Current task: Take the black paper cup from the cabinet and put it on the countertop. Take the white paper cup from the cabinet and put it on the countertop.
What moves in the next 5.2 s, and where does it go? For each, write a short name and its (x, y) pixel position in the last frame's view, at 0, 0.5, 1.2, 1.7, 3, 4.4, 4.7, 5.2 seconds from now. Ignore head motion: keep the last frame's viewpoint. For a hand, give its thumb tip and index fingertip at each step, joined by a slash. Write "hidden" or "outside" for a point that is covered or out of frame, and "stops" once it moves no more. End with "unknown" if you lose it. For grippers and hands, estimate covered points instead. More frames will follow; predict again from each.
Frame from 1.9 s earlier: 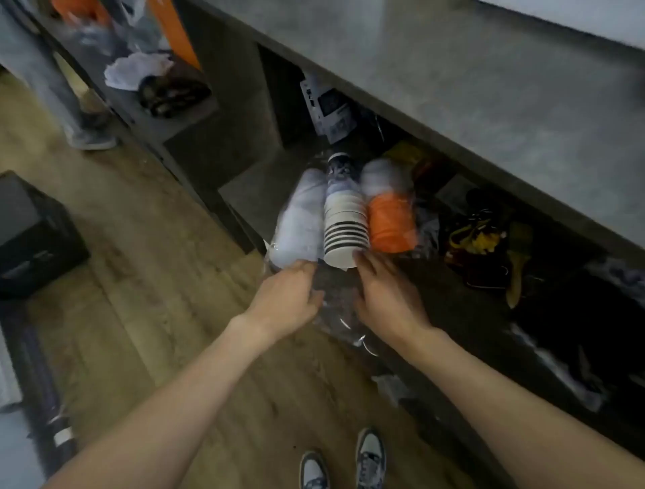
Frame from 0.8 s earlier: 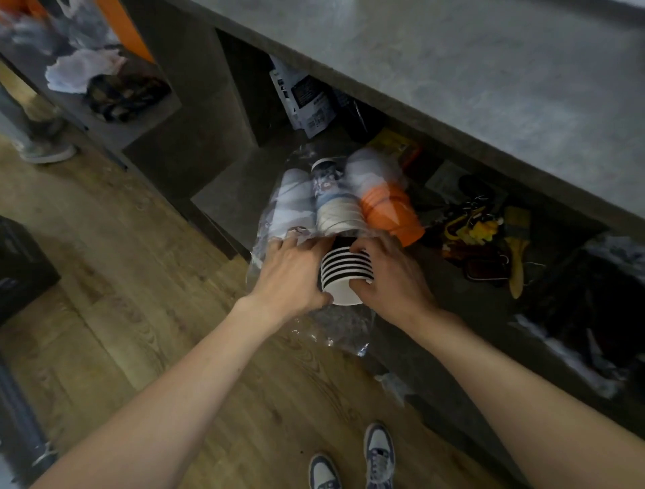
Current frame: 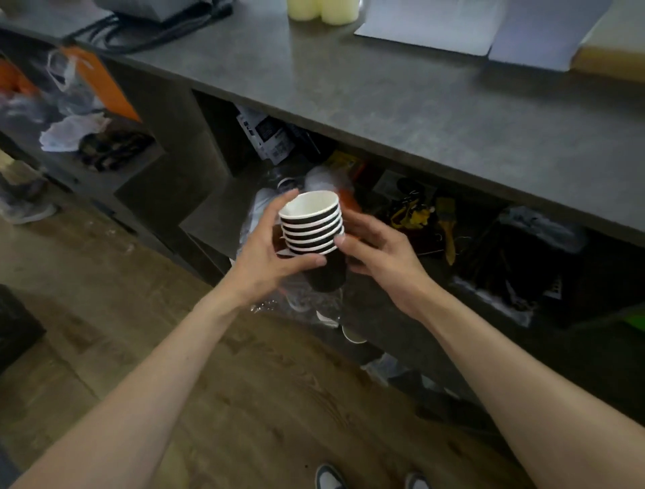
stack of black paper cups: (314, 238) outside outside outside stops
stack of white and blue paper cups: (289, 186) hidden hidden hidden (294, 208) (458, 162) hidden hidden
left hand: (325, 264)/(299, 192) outside outside outside (295, 265)/(287, 225) (470, 177)/(431, 51) unknown
right hand: (339, 238)/(341, 210) outside outside unknown

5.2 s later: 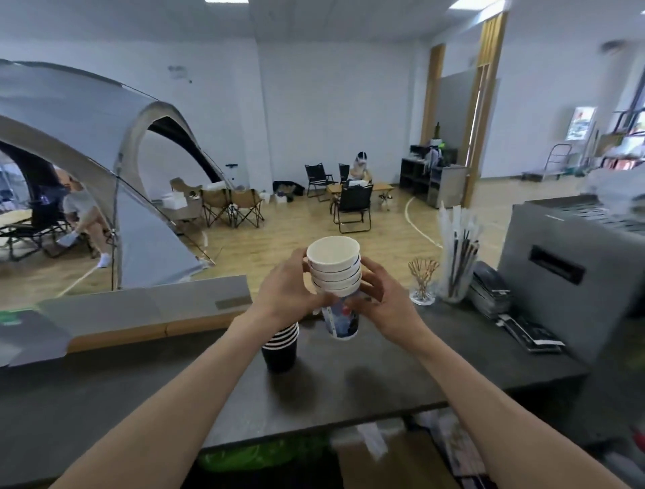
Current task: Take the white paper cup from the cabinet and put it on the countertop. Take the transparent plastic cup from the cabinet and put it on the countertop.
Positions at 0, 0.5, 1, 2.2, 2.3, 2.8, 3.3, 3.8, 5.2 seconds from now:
stack of white and blue paper cups: (338, 287) (329, 313) stops
stack of translucent plastic cups: outside outside outside outside outside outside outside (97, 402) (386, 299)
left hand: (338, 299)/(314, 255) (331, 319)/(309, 267) (113, 372)/(103, 359) outside outside outside outside (14, 459)/outside (392, 310)/(367, 279)
right hand: (346, 300)/(357, 259) (333, 330)/(345, 285) (147, 389)/(146, 368) outside outside outside outside (72, 435)/(92, 371) (399, 309)/(410, 281)

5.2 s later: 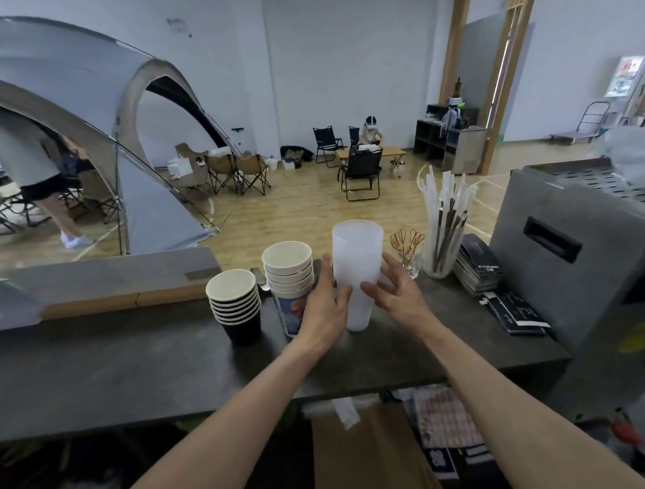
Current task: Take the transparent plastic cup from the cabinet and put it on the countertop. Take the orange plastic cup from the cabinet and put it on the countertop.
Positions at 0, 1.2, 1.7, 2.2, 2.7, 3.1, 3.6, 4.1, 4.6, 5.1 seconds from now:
stack of orange plastic lids: outside outside outside outside outside outside outside outside (250, 364) (265, 364)
left hand: (352, 288)/(329, 253) outside outside outside outside outside outside outside (267, 408)/(251, 340) (274, 406)/(245, 342)
right hand: (359, 287)/(379, 256) outside outside outside outside outside outside outside (243, 395)/(272, 329) (257, 390)/(304, 324)

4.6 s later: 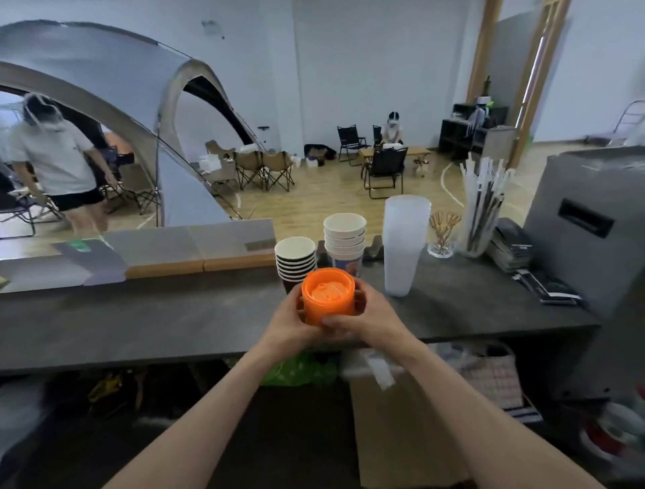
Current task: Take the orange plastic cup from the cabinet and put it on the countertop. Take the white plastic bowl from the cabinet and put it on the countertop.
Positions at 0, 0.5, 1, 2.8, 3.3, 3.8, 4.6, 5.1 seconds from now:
stack of white plastic lids: (18, 401) (18, 401) (18, 401) (25, 402) (17, 405) (8, 408) outside outside
left hand: (337, 337)/(320, 287) (339, 340)/(310, 292) (163, 369)/(158, 354) outside unknown
right hand: (322, 322)/(338, 278) (328, 323)/(361, 279) (160, 365)/(167, 357) (32, 410)/(40, 400) unknown

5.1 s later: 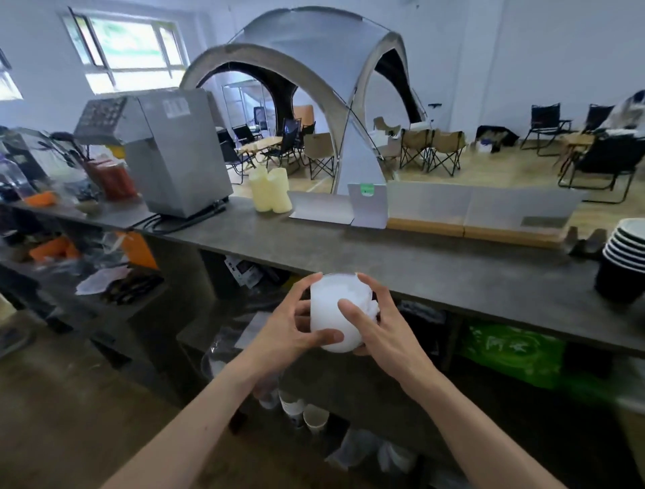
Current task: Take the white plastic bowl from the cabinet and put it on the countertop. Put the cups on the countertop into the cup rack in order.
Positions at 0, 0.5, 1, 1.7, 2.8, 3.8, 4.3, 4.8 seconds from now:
stack of black paper cups: (624, 261) (624, 261) (624, 261) (624, 261) (624, 261) (586, 240) (591, 181) outside
stack of white plastic lids: (341, 312) (546, 324) outside outside outside stops
left hand: (344, 337)/(324, 275) (577, 361)/(517, 276) outside outside outside (598, 235)/(615, 203) (587, 172)/(579, 145) outside
right hand: (341, 301)/(359, 270) (542, 335)/(574, 271) outside outside outside (611, 259)/(614, 247) (600, 201)/(595, 190) outside

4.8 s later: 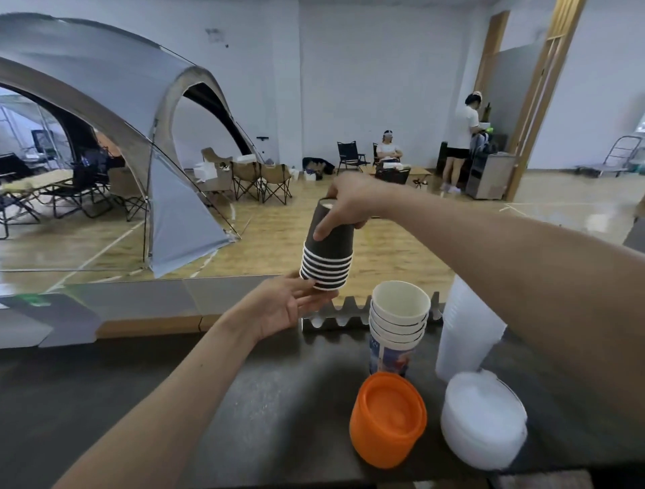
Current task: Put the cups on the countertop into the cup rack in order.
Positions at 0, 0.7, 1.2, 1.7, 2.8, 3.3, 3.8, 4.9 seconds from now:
stack of black paper cups: (329, 247) (328, 295) (335, 291) stops
stack of white and blue paper cups: (396, 327) (396, 327) (396, 327) (401, 330) (395, 208) (398, 254) (386, 277) (459, 271)
stack of translucent plastic cups: (467, 330) (467, 330) (467, 330) (467, 330) (467, 330) (467, 330) (467, 330) (475, 320)
left hand: (316, 283)/(325, 275) (319, 324)/(313, 319) (324, 315)/(299, 297) (429, 342)/(422, 277) (348, 222)/(361, 230) (386, 317)/(383, 301) (385, 336)/(372, 308) (519, 298)/(504, 268)
right hand: (312, 239)/(329, 205) (321, 282)/(321, 263) (323, 271)/(324, 236) (398, 265)/(380, 240) (439, 200)/(426, 174) (399, 238)/(395, 209) (382, 268)/(376, 239) (522, 329)/(501, 302)

